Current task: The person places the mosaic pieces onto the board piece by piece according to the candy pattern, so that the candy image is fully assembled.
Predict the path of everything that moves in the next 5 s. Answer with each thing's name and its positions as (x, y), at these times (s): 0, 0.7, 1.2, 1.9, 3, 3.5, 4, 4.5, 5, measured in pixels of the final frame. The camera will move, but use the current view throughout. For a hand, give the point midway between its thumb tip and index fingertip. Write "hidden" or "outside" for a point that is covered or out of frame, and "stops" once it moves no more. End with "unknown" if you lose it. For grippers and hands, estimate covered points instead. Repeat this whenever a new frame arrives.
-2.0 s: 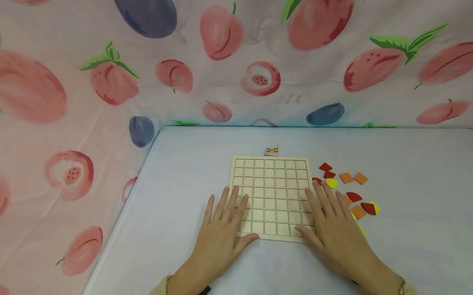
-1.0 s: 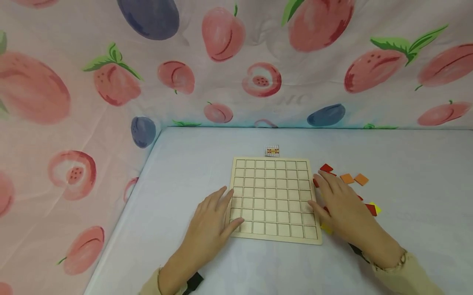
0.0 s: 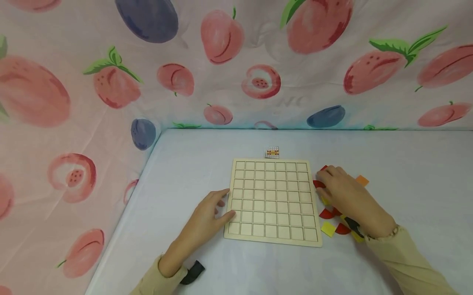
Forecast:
red quarter-circle tile: (319, 184) (318, 183) (316, 184) (304, 185) stops
yellow square tile: (325, 201) (325, 201) (325, 201) (325, 201) (325, 201) (325, 201) (328, 199) (322, 196) (306, 196)
right hand: (317, 185) (316, 186) (314, 187) (304, 187) (302, 187) (318, 193) (327, 203) (321, 198) (306, 197)

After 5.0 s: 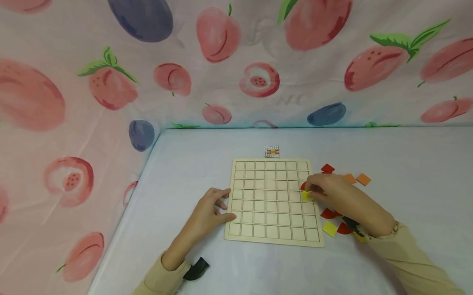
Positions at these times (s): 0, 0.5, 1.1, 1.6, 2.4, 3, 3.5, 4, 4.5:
red quarter-circle tile: (327, 175) (327, 175) (327, 175) (327, 175) (327, 177) (327, 178) (324, 183) (316, 191) (310, 204)
right hand: (307, 196) (304, 197) (320, 192) (331, 191) (325, 182) (324, 183) (325, 188) (317, 196) (310, 206)

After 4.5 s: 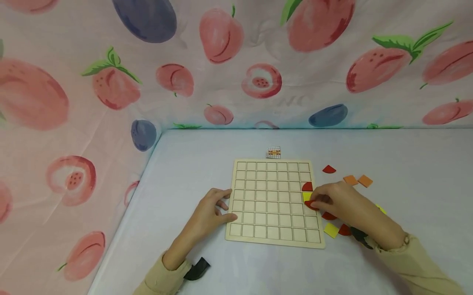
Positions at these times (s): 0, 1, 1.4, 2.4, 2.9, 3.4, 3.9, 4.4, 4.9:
red quarter-circle tile: (329, 216) (329, 216) (329, 216) (329, 216) (326, 208) (320, 194) (306, 188) (299, 186) (296, 185)
right hand: (311, 207) (310, 208) (318, 210) (326, 221) (324, 212) (317, 197) (307, 191) (298, 186) (293, 185)

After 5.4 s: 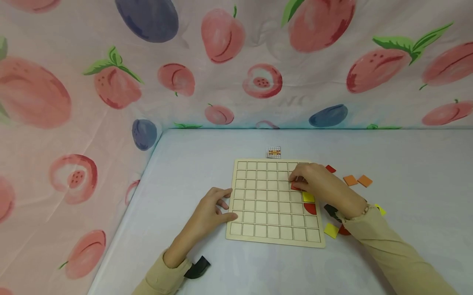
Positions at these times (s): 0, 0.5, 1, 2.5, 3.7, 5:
red quarter-circle tile: (330, 169) (330, 169) hidden (329, 170) (314, 180) (296, 206)
right hand: (292, 185) (292, 186) (305, 178) (327, 174) (312, 185) (295, 206)

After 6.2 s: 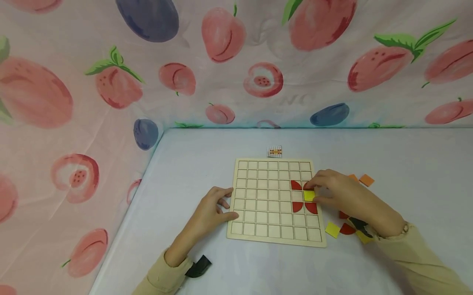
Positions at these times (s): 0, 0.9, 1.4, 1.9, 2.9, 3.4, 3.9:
orange square tile: (349, 203) (349, 203) (349, 203) (350, 203) (324, 194) (311, 194) (301, 195)
right hand: (310, 196) (334, 196) (346, 204) (349, 208) (322, 198) (309, 198) (300, 197)

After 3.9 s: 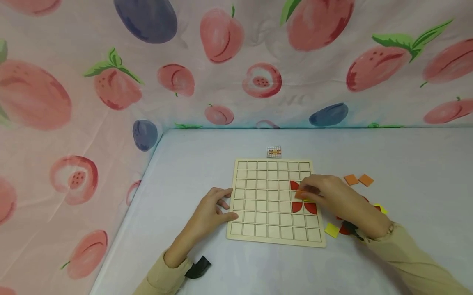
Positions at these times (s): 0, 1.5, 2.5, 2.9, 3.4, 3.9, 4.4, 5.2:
yellow square tile: (339, 189) (339, 189) (339, 189) (339, 189) (339, 188) (339, 188) (334, 189) (304, 184)
right hand: (300, 197) (295, 197) (324, 189) (334, 190) (336, 191) (335, 191) (331, 192) (304, 187)

